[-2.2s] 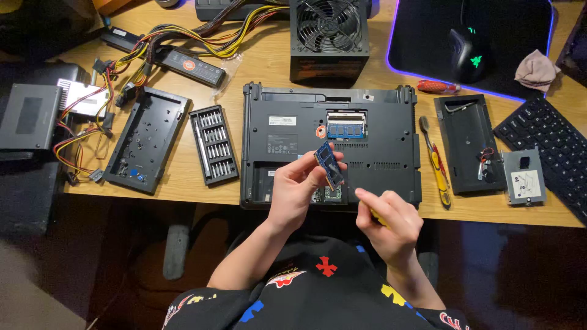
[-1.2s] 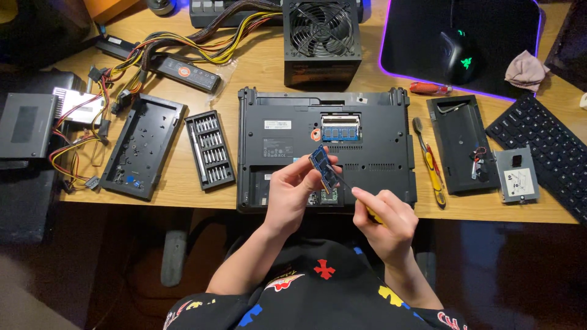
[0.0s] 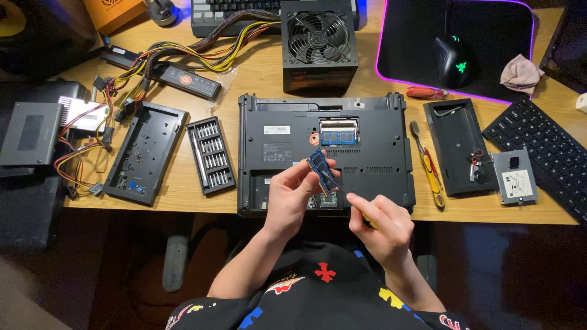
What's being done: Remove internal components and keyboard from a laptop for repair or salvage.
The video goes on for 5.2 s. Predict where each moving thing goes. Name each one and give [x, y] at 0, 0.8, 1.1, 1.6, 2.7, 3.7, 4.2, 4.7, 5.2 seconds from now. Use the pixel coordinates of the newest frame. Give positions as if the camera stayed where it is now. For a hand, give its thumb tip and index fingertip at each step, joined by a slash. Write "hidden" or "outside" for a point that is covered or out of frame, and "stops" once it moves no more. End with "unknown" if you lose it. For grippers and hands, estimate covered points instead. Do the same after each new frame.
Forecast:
left hand: [317, 174]/[327, 155] [314, 176]/[324, 154] [313, 175]/[323, 155] [319, 175]/[327, 170] [326, 178]/[331, 159] stops

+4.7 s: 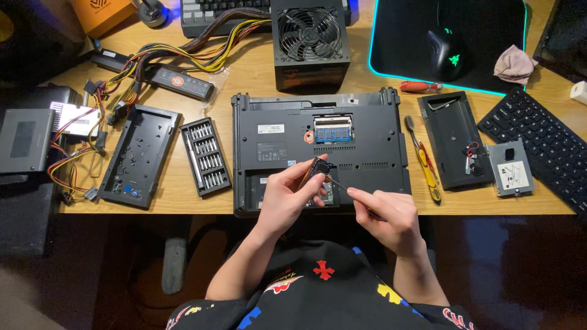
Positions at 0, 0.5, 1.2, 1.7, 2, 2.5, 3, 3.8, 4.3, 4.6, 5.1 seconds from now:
left hand: [321, 178]/[325, 156] [321, 178]/[325, 157] [318, 177]/[323, 156] [318, 176]/[323, 155] [317, 176]/[322, 156] [319, 178]/[321, 155] [321, 178]/[323, 155] [322, 179]/[324, 163] [320, 178]/[328, 172] stops

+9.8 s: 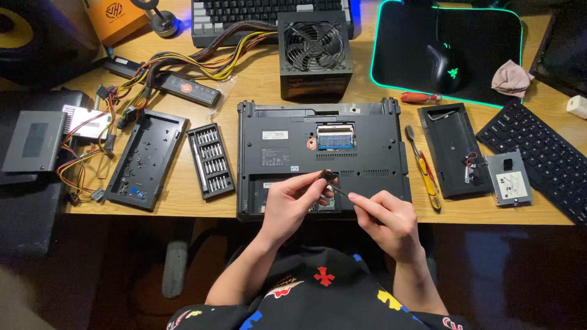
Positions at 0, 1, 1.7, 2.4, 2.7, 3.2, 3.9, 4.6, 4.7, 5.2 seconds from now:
blue RAM module: [327, 177] [323, 178] [323, 177] [325, 180] [326, 180] [327, 179] [334, 184] [362, 197] [364, 196] [366, 209]
yellow-handled screwdriver: [362, 204] [363, 205] [362, 207] [363, 207] [362, 208] [363, 205] [363, 203] [375, 194] [378, 202] [391, 195]
left hand: [322, 184]/[330, 172] [322, 183]/[331, 174] [320, 184]/[330, 173] [322, 185]/[332, 175] [321, 184]/[332, 174] [321, 183]/[332, 174] [335, 191]/[331, 160] [348, 210]/[352, 202] [347, 208]/[349, 203] [356, 217]/[357, 212]
right hand: [358, 203]/[353, 194] [358, 205]/[354, 195] [356, 207]/[351, 197] [356, 205]/[352, 195] [355, 204]/[350, 195] [356, 203]/[352, 194] [354, 203]/[358, 181] [373, 194]/[367, 194] [359, 202]/[366, 194] [378, 190]/[371, 194]

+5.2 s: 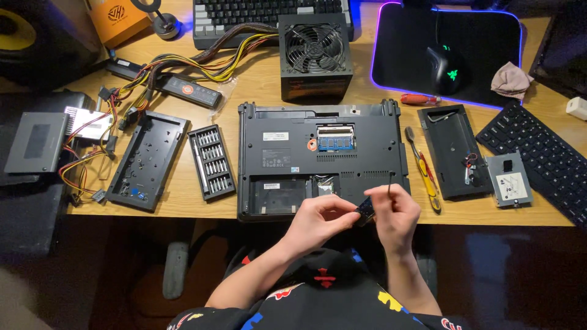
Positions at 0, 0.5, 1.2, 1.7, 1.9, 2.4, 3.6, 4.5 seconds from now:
blue RAM module: [365, 210] [337, 196] [354, 198] [356, 206] [354, 203] [352, 206] [316, 187] [356, 207]
yellow-handled screwdriver: [390, 196] [369, 206] [391, 208] [393, 211] [388, 213] [382, 206] [447, 171] [450, 170]
left hand: [355, 218]/[356, 213] [334, 196]/[330, 191] [339, 201]/[342, 197] [343, 207]/[344, 203] [341, 205]/[345, 198] [346, 215]/[351, 202] [312, 185]/[311, 178] [341, 207]/[343, 204]
right hand: [377, 191]/[370, 196] [348, 202]/[352, 194] [371, 199]/[368, 198] [368, 207]/[370, 200] [363, 206]/[364, 196] [362, 203]/[363, 189] [441, 172]/[447, 162] [369, 207]/[369, 202]

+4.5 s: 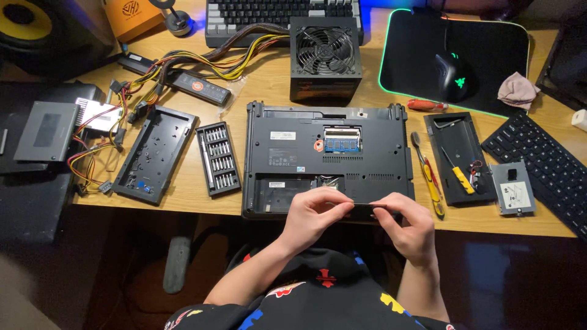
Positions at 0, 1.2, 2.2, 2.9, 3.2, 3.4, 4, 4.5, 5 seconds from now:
blue RAM module: [363, 208] [364, 213] [344, 179] [339, 143] stops
left hand: [348, 207]/[350, 204] [353, 220]/[363, 208] [319, 171]/[322, 164] [334, 163]/[328, 155] [334, 151]/[328, 143] [331, 151]/[331, 147] [331, 153]/[328, 154] [332, 153]/[329, 153] [336, 153]/[333, 125]
right hand: [376, 209]/[376, 204] [373, 216]/[372, 215] [354, 188]/[355, 165] [345, 153]/[342, 137] [346, 153]/[345, 138] [348, 150]/[348, 138] [352, 149]/[355, 146] [352, 150]/[355, 145] [352, 154]/[355, 146]

